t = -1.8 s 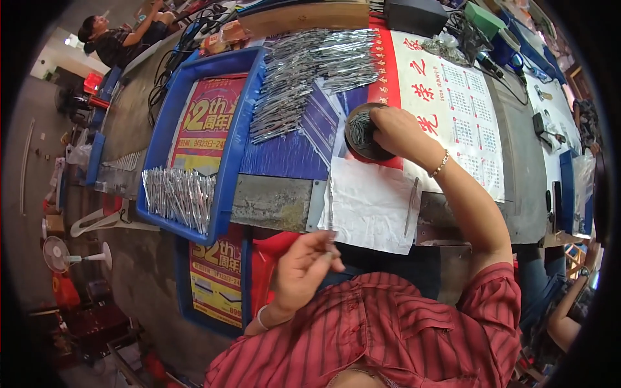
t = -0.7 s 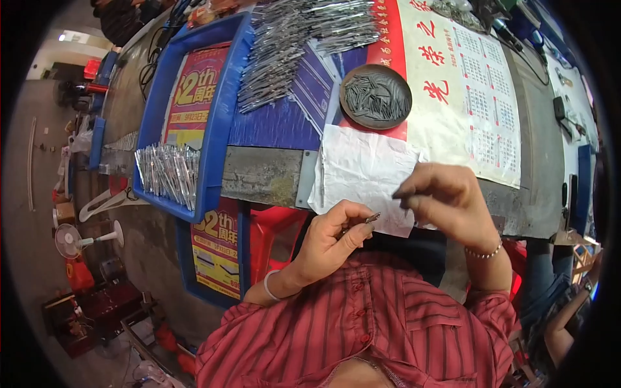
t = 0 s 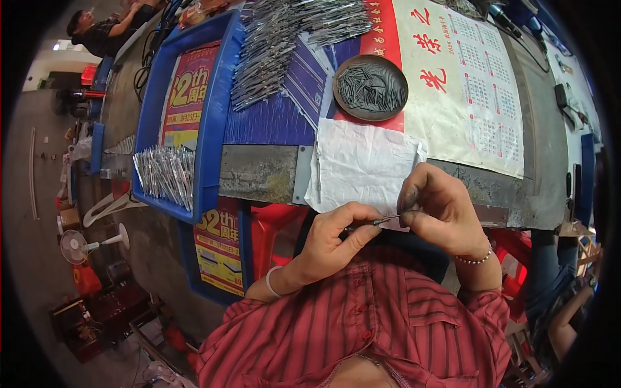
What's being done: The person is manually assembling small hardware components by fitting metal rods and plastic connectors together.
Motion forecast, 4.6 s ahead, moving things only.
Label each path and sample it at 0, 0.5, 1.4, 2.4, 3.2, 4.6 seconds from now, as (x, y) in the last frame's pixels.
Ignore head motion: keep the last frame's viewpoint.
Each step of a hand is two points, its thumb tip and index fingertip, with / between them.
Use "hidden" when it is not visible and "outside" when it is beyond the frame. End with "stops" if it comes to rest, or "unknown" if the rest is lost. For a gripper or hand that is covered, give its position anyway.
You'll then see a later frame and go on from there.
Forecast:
slim silver metal rod: (370, 223) (369, 224) (377, 245) (380, 239) (383, 232) (357, 46)
small dark pin: (393, 217) (392, 218) (392, 245) hidden hidden hidden
left hand: (371, 230)/(377, 216) (371, 232)/(373, 219) (369, 257)/(372, 242) (368, 247)/(369, 231) (371, 242)/(372, 226) (354, 48)/(349, 42)
right hand: (409, 219)/(406, 204) (408, 221)/(406, 203) (401, 247)/(403, 233) (396, 236)/(402, 237) (393, 228)/(401, 230) (443, 212)/(449, 210)

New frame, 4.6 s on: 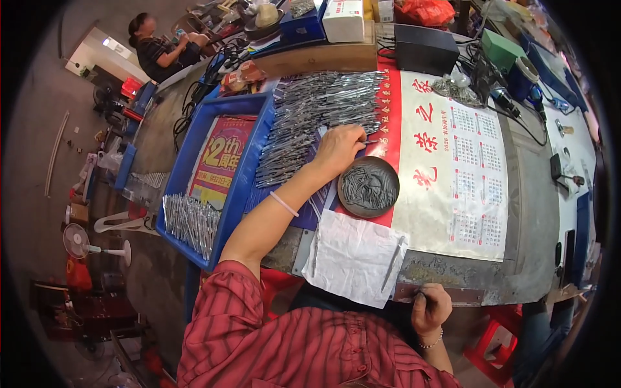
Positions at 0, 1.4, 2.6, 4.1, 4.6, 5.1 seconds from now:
round brown dish of small dark pins: (368, 187) (432, 210) stops
slim silver metal rod: hidden hidden hidden (347, 299) (358, 288) (367, 292)
left hand: (364, 144)/(361, 138) (405, 188)/(403, 178) (200, 234)/(194, 219) (347, 302)/(357, 290) (355, 295)/(363, 286) (364, 299)/(371, 291)

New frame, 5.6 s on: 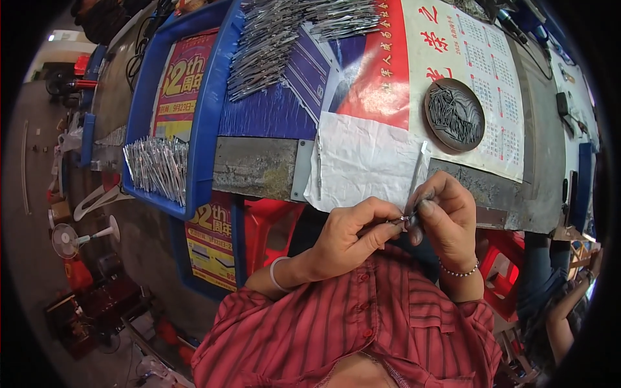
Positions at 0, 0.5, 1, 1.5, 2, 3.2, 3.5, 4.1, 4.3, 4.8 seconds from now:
slim silver metal rod: (396, 222) (397, 222) (385, 220) (381, 226) (382, 226) (347, 222) (337, 211) (159, 172) (176, 182) (251, 219)
left hand: (392, 228)/(397, 218) (386, 226)/(388, 212) (380, 229)/(382, 219) (372, 221)/(382, 234) (371, 223)/(383, 234) (338, 217)/(353, 228) (324, 213)/(340, 218) (166, 166)/(164, 167) (167, 165)/(163, 166) (268, 207)/(257, 188)
right hand: (422, 203)/(422, 201) (414, 215)/(415, 212) (404, 211)/(403, 211) (396, 210)/(398, 216) (393, 211)/(401, 221) (356, 201)/(365, 209) (353, 191)/(355, 200) (370, 213)/(374, 217) (411, 202)/(413, 206) (465, 123)/(471, 114)

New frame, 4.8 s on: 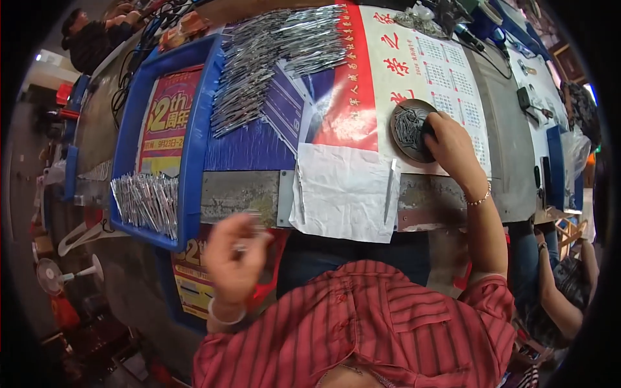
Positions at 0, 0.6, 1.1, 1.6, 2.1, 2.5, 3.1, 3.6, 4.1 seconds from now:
slim silver metal rod: (241, 247) (335, 240) (352, 244) (353, 246) (351, 252) (351, 257) (372, 286) (344, 259) (343, 261)
slim silver metal rod: (260, 234) (359, 231) (377, 235) (370, 236) (368, 240) (369, 246) (387, 272) (363, 248) (361, 249)
left hand: (256, 235)/(244, 218) (356, 243)/(356, 232) (371, 247)/(370, 236) (358, 244)/(362, 232) (354, 245)/(361, 232) (350, 249)/(359, 236) (355, 271)/(368, 256) (349, 253)/(355, 241) (349, 253)/(354, 242)
right hand: (428, 135)/(431, 126) (430, 150)/(425, 136) (391, 235)/(377, 214) (395, 229)/(383, 221) (392, 239)/(394, 222) (389, 244)/(393, 225) (371, 257)/(372, 244) unknown

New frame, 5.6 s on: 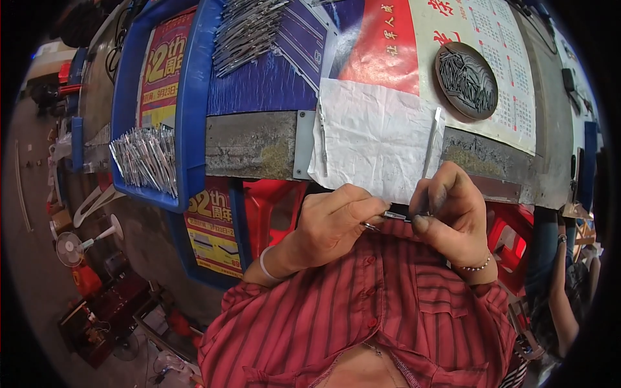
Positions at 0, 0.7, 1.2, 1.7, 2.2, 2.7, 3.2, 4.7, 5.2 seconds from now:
slim silver metal rod: (370, 226) (371, 236) (382, 262) (354, 206) (361, 192) (375, 207) (378, 216) (374, 225) (360, 216)
slim silver metal rod: (393, 215) (390, 221) (403, 250) (382, 201) (384, 185) (393, 201) (398, 210) (395, 210) (381, 205)
long flat metal tool: (432, 143) (432, 143) (432, 143) (432, 143) (426, 140) (478, 190) (469, 194) (436, 148) (436, 148)
left hand: (377, 216)/(385, 205) (367, 220)/(379, 206) (380, 247)/(392, 238) (378, 217)/(383, 209) (379, 196)/(378, 190) (384, 206)/(386, 197) (386, 214)/(390, 204) (380, 210)/(385, 200) (375, 207)/(377, 199)
right hand: (417, 226)/(434, 206) (419, 229)/(427, 213) (408, 230)/(411, 218) (465, 120)/(473, 104) (444, 166)/(443, 143) (455, 200)/(465, 182) (447, 208)/(454, 188) (450, 169)/(464, 130) (476, 125)/(484, 106)

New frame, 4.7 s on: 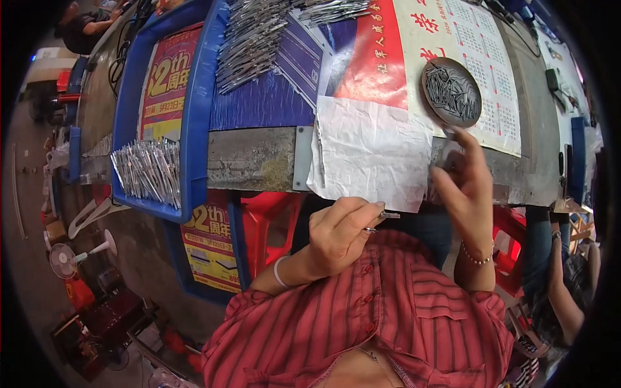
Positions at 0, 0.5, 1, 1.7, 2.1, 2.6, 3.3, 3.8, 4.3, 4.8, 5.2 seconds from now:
slim silver metal rod: (371, 230) (357, 222) (363, 224) (369, 220) (380, 223) (382, 228) (388, 242) (387, 244) (388, 239) stops
slim silver metal rod: (389, 215) (376, 212) (381, 217) (391, 214) (401, 216) (399, 220) (398, 223) (395, 222) (394, 216) (395, 218) (388, 216)
small dark pin: hidden hidden hidden (461, 118) (419, 212) (417, 217) (411, 221) hidden hidden hidden hidden
left hand: (375, 217)/(379, 206) (370, 214)/(372, 206) (380, 220)/(380, 211) (387, 220)/(389, 211) (389, 224)/(393, 213) (388, 226)/(394, 213) (379, 229)/(383, 215) (372, 232)/(380, 215) (378, 225)/(382, 210) (377, 227)/(381, 213) (373, 227)/(376, 212)
right hand: (438, 174)/(449, 138) (460, 132)/(467, 114) (461, 93)/(465, 86) (465, 124)/(462, 109) (433, 215)/(426, 210) (429, 219)/(430, 204) (419, 216)/(422, 213) (410, 221)/(415, 217) (410, 212)/(412, 208) (410, 213)/(414, 211) (402, 210)/(406, 209)

